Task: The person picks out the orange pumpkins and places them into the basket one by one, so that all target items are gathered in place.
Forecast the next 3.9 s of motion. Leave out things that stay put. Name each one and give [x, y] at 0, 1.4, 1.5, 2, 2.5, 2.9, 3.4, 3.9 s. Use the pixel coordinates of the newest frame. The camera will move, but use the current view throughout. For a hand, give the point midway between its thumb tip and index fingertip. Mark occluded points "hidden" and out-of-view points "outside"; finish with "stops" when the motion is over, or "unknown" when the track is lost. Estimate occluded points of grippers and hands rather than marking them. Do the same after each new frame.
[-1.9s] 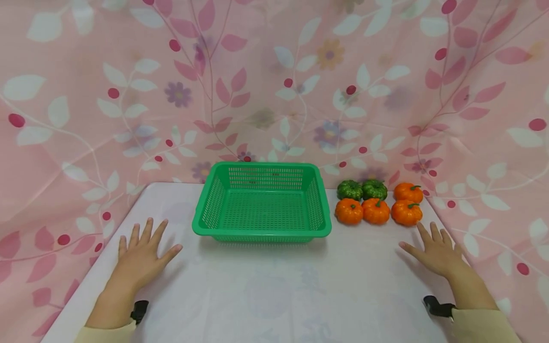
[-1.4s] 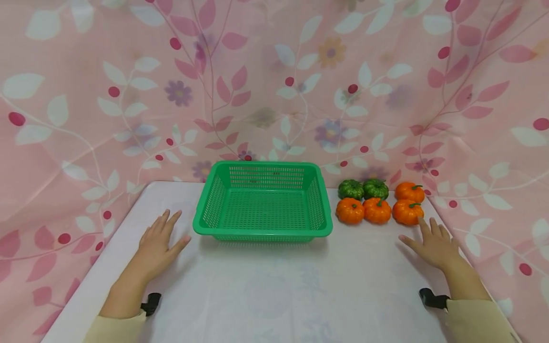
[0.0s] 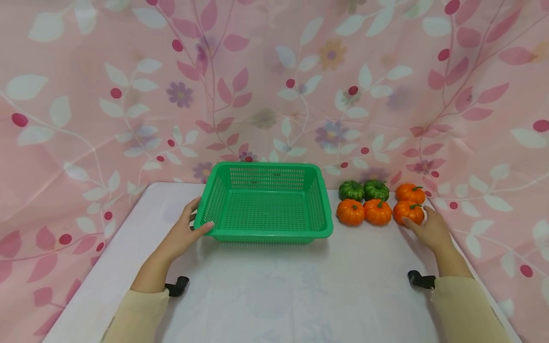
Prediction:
small orange pumpkin: [408, 213] [408, 214] [408, 214] [408, 214] [412, 215] [418, 214] [419, 208] [407, 197]
right hand: [416, 213] [414, 210] [414, 210] [414, 209] [417, 209] [425, 208] [422, 202] [410, 192]

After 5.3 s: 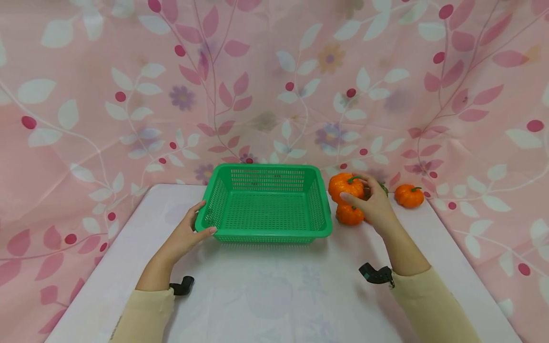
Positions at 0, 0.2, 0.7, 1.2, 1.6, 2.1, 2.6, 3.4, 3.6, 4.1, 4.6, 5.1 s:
small orange pumpkin: [346, 189] [337, 190] [316, 190] [294, 192] [277, 196] [260, 200] [250, 204] [240, 211] stops
right hand: [347, 183] [338, 183] [315, 185] [291, 187] [273, 192] [256, 196] [245, 202] [235, 209] stops

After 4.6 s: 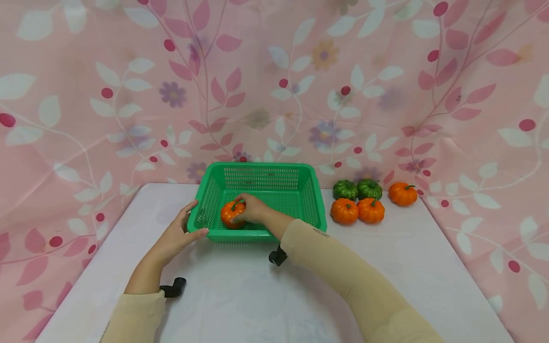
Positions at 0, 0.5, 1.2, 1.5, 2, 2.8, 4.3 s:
right hand: [230, 211] [230, 210] [239, 204] [246, 200] [256, 203] [278, 204] [351, 190]

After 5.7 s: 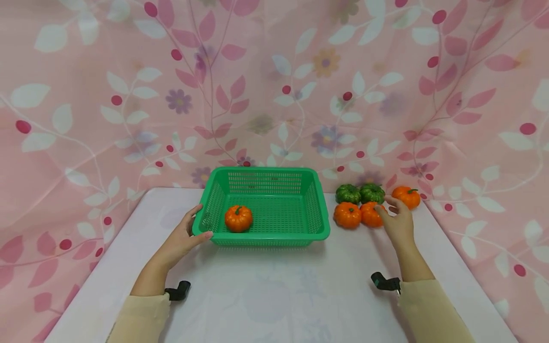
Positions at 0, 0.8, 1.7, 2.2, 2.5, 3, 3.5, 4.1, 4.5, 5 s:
small orange pumpkin: [372, 214] [373, 214] [373, 215] [373, 215] [373, 215] [375, 215] [378, 211] [378, 206] [373, 202] [360, 193]
right hand: [381, 201] [378, 206] [377, 209] [376, 209] [377, 208] [378, 208] [382, 205] [381, 200] [377, 194] [365, 186]

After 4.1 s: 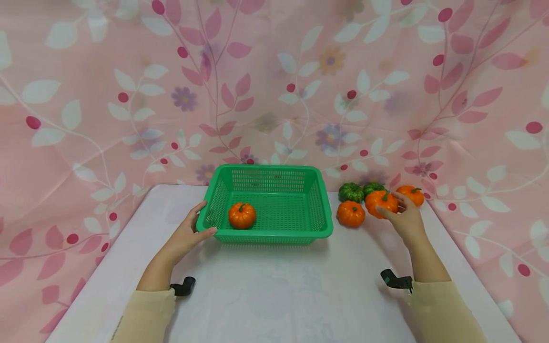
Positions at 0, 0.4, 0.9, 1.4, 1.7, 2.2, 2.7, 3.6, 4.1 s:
small orange pumpkin: [382, 204] [377, 199] [365, 190] [348, 186] [339, 183] [325, 180] [310, 178] [288, 182] [279, 185]
right hand: [385, 198] [381, 193] [368, 184] [351, 179] [342, 176] [328, 173] [310, 172] [285, 175] [276, 178]

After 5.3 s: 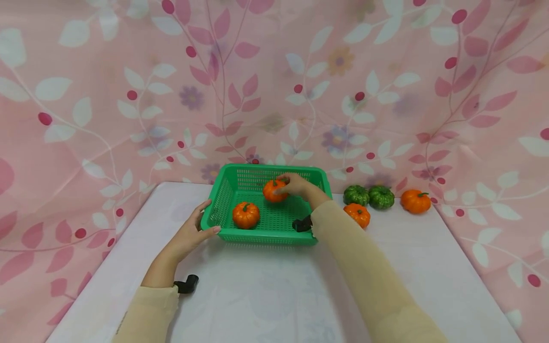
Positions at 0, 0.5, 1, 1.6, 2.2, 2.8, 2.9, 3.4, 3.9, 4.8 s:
right hand: [273, 186] [273, 191] [273, 194] [277, 195] [272, 195] [271, 194] [271, 194] [272, 190] [277, 181] [287, 185]

